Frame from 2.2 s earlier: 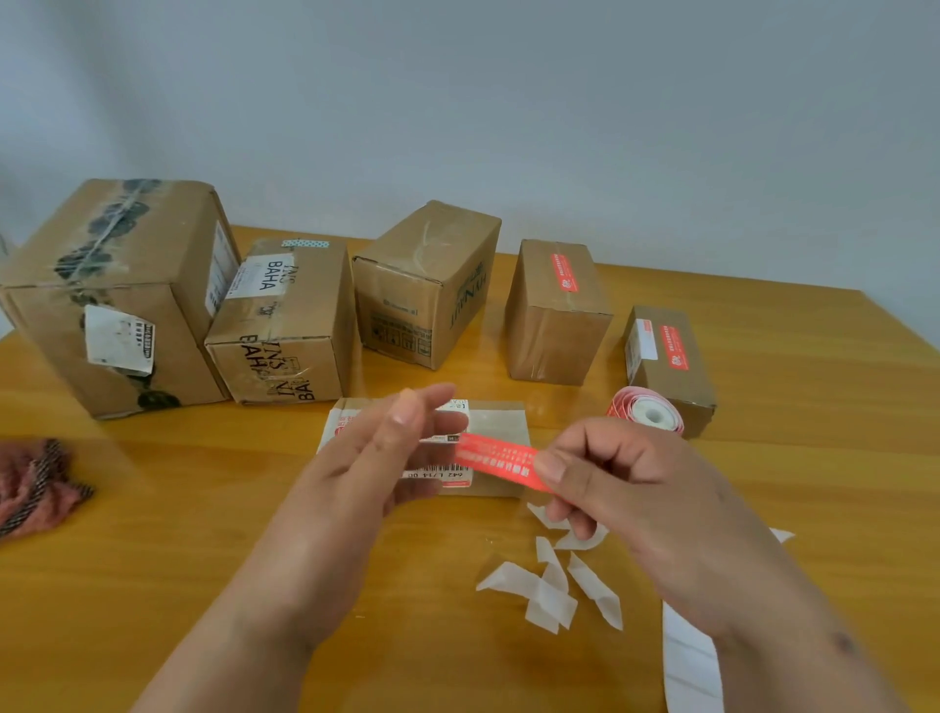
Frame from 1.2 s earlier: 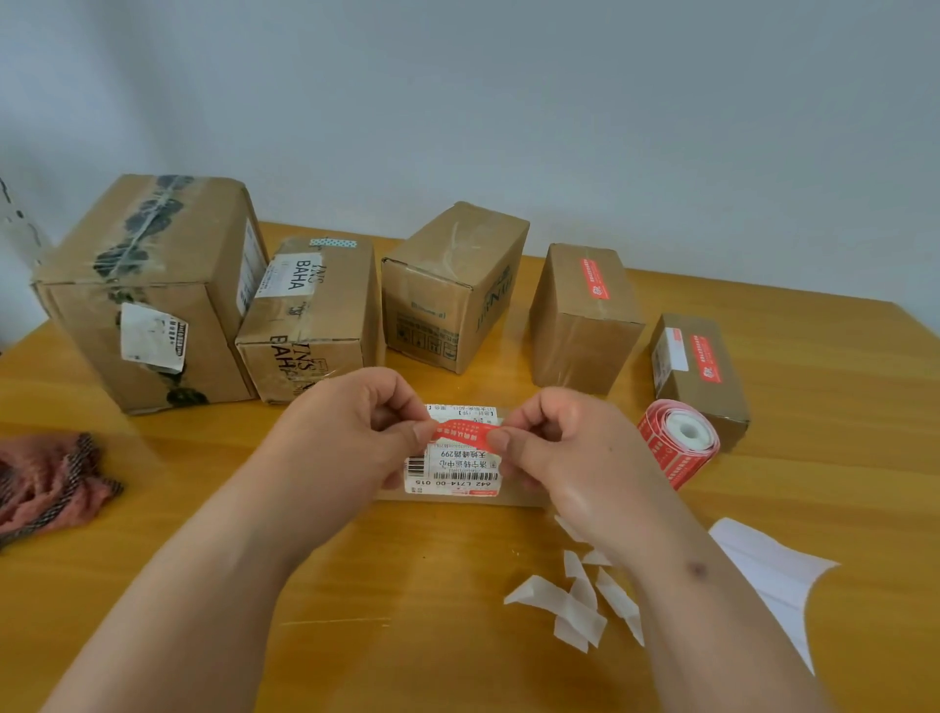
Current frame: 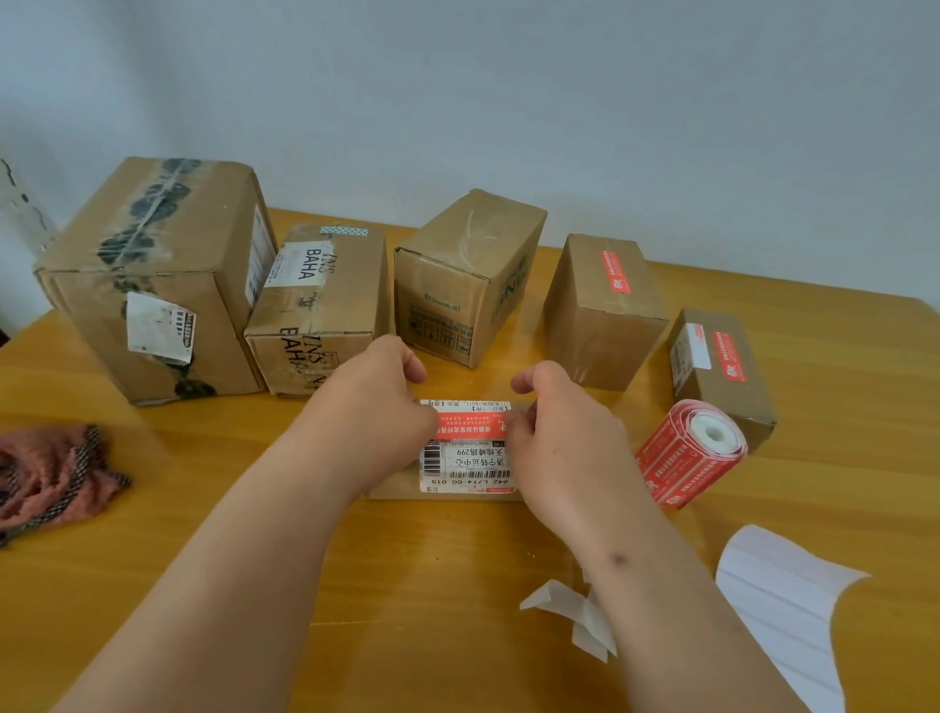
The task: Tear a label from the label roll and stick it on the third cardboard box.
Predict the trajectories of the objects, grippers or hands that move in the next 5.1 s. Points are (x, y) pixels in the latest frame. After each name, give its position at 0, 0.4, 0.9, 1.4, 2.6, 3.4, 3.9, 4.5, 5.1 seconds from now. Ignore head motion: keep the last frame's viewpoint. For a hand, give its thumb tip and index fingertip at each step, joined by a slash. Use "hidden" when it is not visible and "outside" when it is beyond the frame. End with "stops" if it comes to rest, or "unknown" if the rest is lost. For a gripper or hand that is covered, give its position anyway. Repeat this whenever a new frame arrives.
red label sticker: (470, 426) (469, 428) (468, 430) (469, 432) (478, 430) (472, 432) (476, 431) (505, 420) (585, 367)
small narrow cardboard box with shipping label: (461, 451) (461, 451) (461, 451) (461, 451) (461, 451) (461, 451) (467, 450) (492, 440) (578, 376)
left hand: (436, 407)/(430, 372) (434, 410)/(425, 375) (427, 412)/(425, 373) (429, 415)/(426, 382) (458, 419)/(437, 381) (426, 418)/(425, 378) (405, 414)/(417, 382) (448, 404)/(448, 392) (585, 459)/(571, 373)
right hand: (506, 398)/(507, 373) (497, 401)/(502, 382) (494, 404)/(503, 386) (503, 402)/(518, 371) (496, 418)/(520, 387) (511, 411)/(524, 387) (547, 400)/(539, 379) (506, 475)/(528, 387) (580, 419)/(581, 384)

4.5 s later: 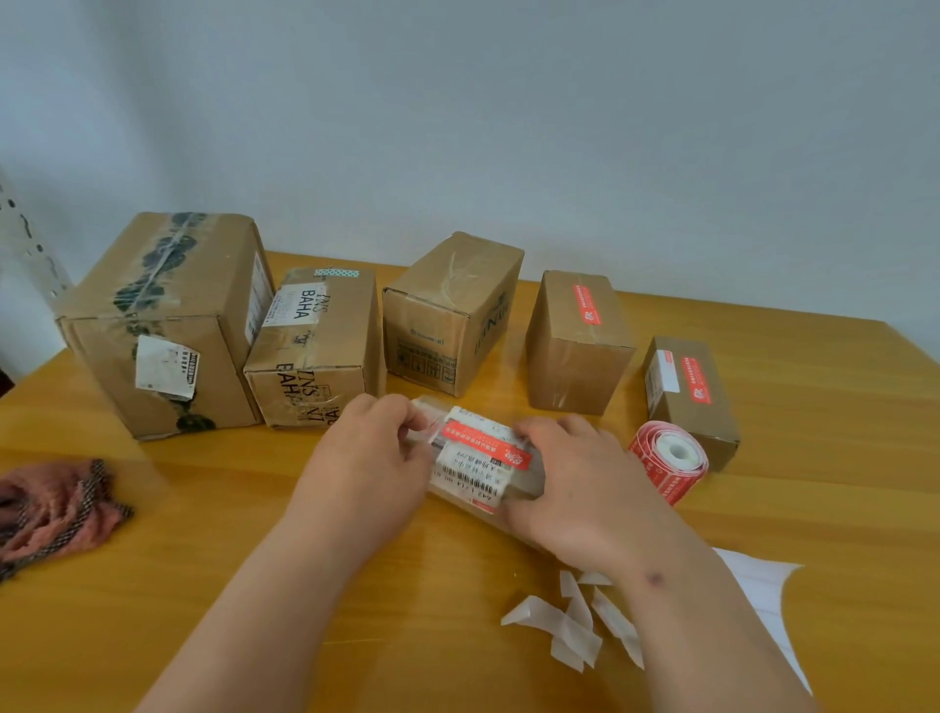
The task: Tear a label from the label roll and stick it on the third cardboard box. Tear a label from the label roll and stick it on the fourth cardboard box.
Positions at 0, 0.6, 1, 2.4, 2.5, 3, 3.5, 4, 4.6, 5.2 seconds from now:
red label sticker: (485, 444) (557, 393) (580, 391) stops
small narrow cardboard box with shipping label: (473, 463) (553, 402) (588, 416) stops
sheet of red labels with white backing: (764, 595) (764, 595) (764, 595) (679, 608) (665, 607) (628, 598) (625, 597) (634, 606) (642, 605) (632, 607)
left hand: (431, 431)/(431, 419) (560, 479)/(546, 399) (552, 452)/(546, 391) (669, 551)/(666, 550) (662, 540)/(653, 552) (653, 520)/(651, 560) (643, 515)/(653, 563) (657, 517)/(658, 563) (675, 513)/(663, 557) (651, 518)/(642, 562)
right hand: (485, 496)/(505, 412) (553, 441)/(555, 409) (656, 435)/(635, 419) (682, 538)/(678, 519) (673, 538)/(671, 523) (645, 538)/(665, 562) (639, 543)/(674, 571) (642, 546)/(678, 576) (647, 546)/(654, 542) (657, 541)/(670, 547)

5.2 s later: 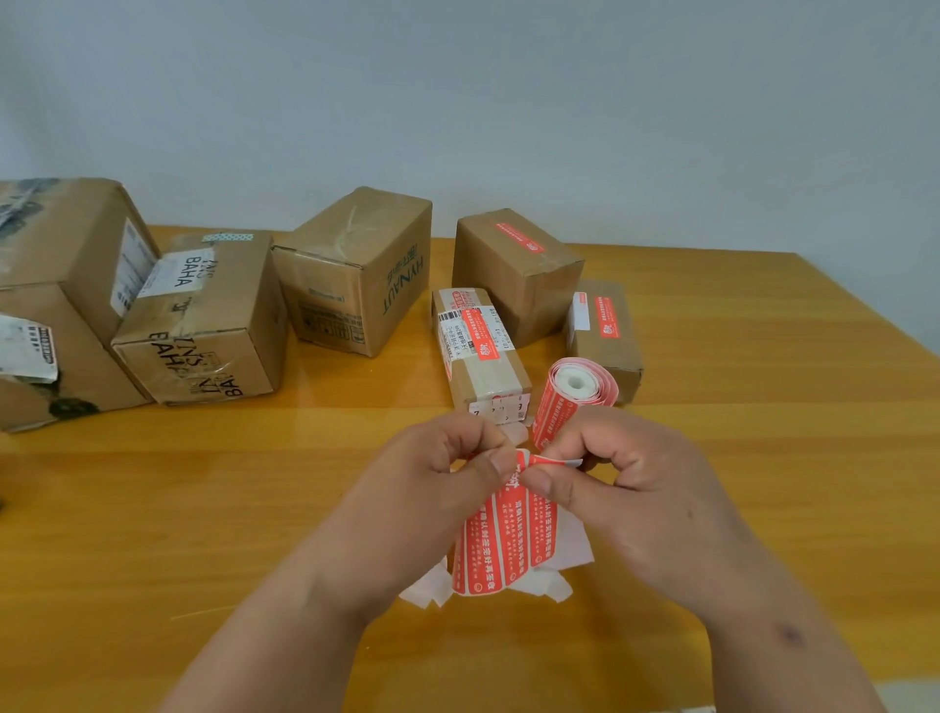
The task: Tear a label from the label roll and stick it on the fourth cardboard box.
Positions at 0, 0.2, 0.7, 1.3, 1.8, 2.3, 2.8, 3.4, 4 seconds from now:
sheet of red labels with white backing: (508, 528) (511, 529) (499, 531) (489, 531) (486, 538) (486, 535) (479, 547) (478, 525) (485, 531)
red label sticker: hidden hidden hidden hidden hidden hidden (553, 472) (573, 437) (571, 423)
left hand: (522, 440)/(520, 484) (518, 436)/(524, 476) (532, 471)/(520, 492) (533, 474)/(525, 486) (530, 496)/(526, 496) (534, 487)/(525, 483) (541, 521)/(528, 502) (520, 491)/(504, 478) (486, 414)/(458, 363)
right hand: (519, 459)/(543, 466) (533, 471)/(546, 482) (521, 489)/(538, 494) (530, 482)/(541, 492) (538, 482)/(540, 494) (543, 490)/(536, 479) (542, 474)/(566, 504) (559, 445)/(565, 465) (554, 425)/(579, 464)

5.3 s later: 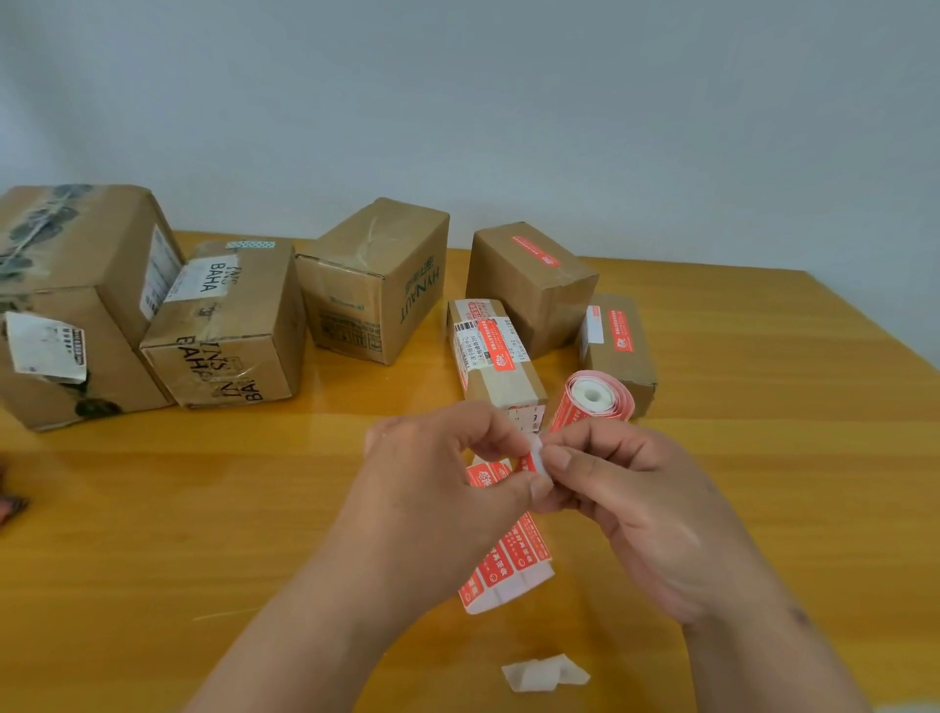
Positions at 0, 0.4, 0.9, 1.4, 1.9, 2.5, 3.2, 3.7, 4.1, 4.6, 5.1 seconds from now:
red label sticker: (532, 459) (537, 444) (536, 435) (420, 437) (438, 376) (460, 384) (445, 298) (411, 184) (436, 225) (462, 253) (411, 264)
HYNAUT cardboard box: (374, 279) (374, 279) (374, 279) (374, 279) (374, 279) (374, 279) (374, 279) (376, 270) (395, 312) (365, 375) (329, 429)
white label backing strip: hidden hidden (525, 472) (548, 460) (569, 545) (569, 545) (569, 545) hidden hidden hidden hidden
left hand: (567, 481)/(542, 449) (565, 479)/(547, 450) (521, 472)/(528, 463) (415, 425)/(436, 424) (397, 403)/(425, 392) (390, 414)/(417, 413) (345, 309)/(349, 302) (328, 256)/(314, 221) (351, 300)/(357, 249) (426, 430)/(450, 402) (296, 436)/(255, 347)
right hand: (550, 453)/(529, 464) (530, 470)/(524, 471) (517, 475)/(515, 465) (587, 468)/(572, 468) (494, 421)/(492, 437) (477, 377)/(469, 398) (480, 315)/(472, 329) (375, 221)/(411, 202) (418, 257)/(454, 230) (451, 273)/(469, 277) (439, 268)/(432, 287)

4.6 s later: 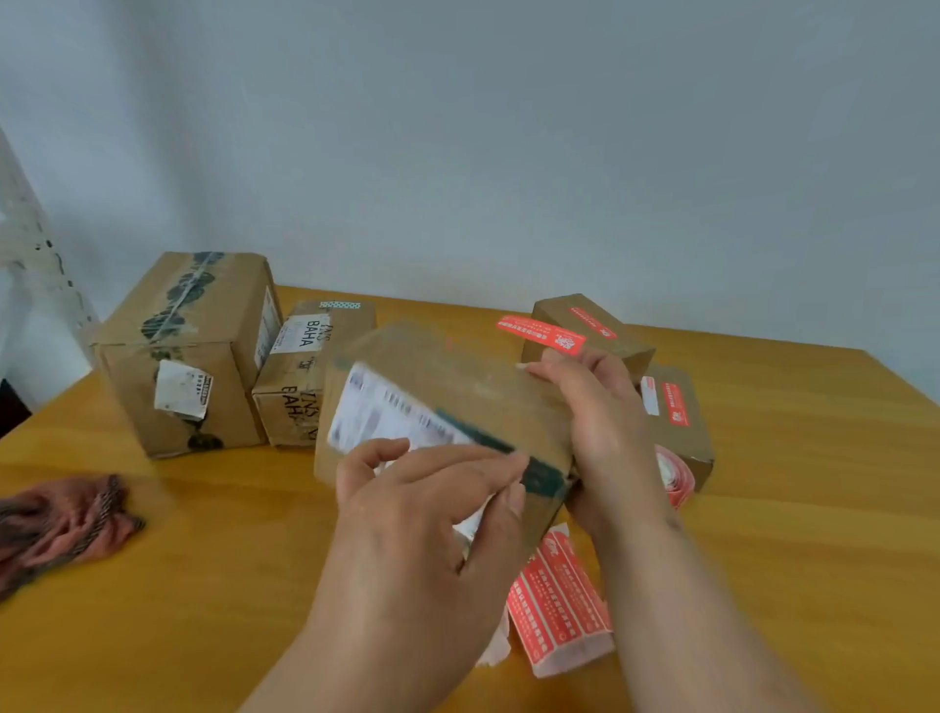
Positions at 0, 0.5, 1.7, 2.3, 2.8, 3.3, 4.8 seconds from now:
red label sticker: (542, 334) (502, 341) (431, 406) (431, 436) (434, 436) (434, 439) (442, 438)
HYNAUT cardboard box: (448, 434) (410, 480) (428, 483) stops
left hand: (524, 495)/(539, 470) (394, 486)/(361, 403) (372, 405)/(378, 391) (389, 409)/(393, 398) (392, 413)/(396, 404) (397, 415)/(393, 406) (403, 408)/(392, 383)
right hand: (533, 352)/(545, 353) (524, 347)/(516, 362) (472, 381)/(464, 425) (452, 419)/(471, 448) (451, 421)/(472, 446) (451, 422)/(479, 448) (453, 421)/(484, 373)

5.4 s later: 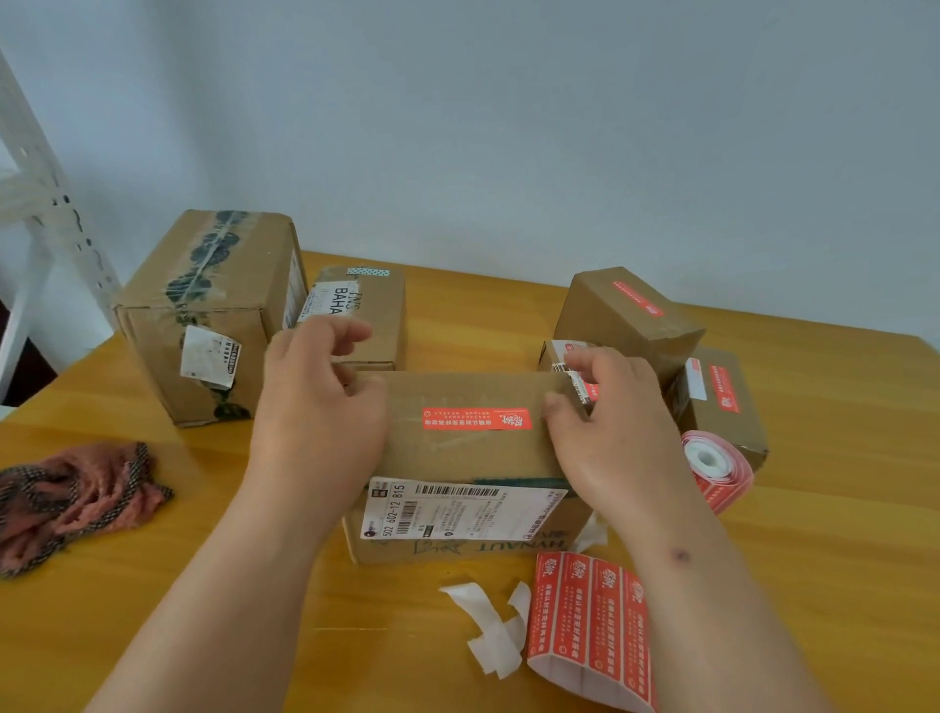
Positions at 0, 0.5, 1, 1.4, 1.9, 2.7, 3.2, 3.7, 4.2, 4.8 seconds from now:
sheet of red labels with white backing: (590, 629) (590, 629) (590, 629) (590, 629) (600, 637) (736, 589) (720, 502) (715, 605) (687, 606) (681, 621)
red label sticker: (476, 419) (484, 480) hidden hidden hidden hidden hidden hidden hidden hidden
HYNAUT cardboard box: (464, 465) (479, 407) (462, 471) (483, 500) stops
left hand: (375, 367)/(372, 324) (303, 329)/(322, 363) (323, 364)/(337, 397) (323, 452)/(341, 417) (533, 510)/(554, 472) (717, 547)/(734, 565) (688, 511)/(682, 501) (705, 515)/(711, 525) (680, 532)/(689, 512) (680, 526)/(681, 522)
right hand: (543, 383)/(563, 345) (638, 326)/(608, 362) (583, 410)/(565, 431) (616, 521)/(605, 483) (610, 636)/(627, 574) (744, 503)/(787, 457) (768, 470)/(737, 492) (700, 529)/(701, 558) (666, 541)/(692, 570) (673, 551)/(682, 574)

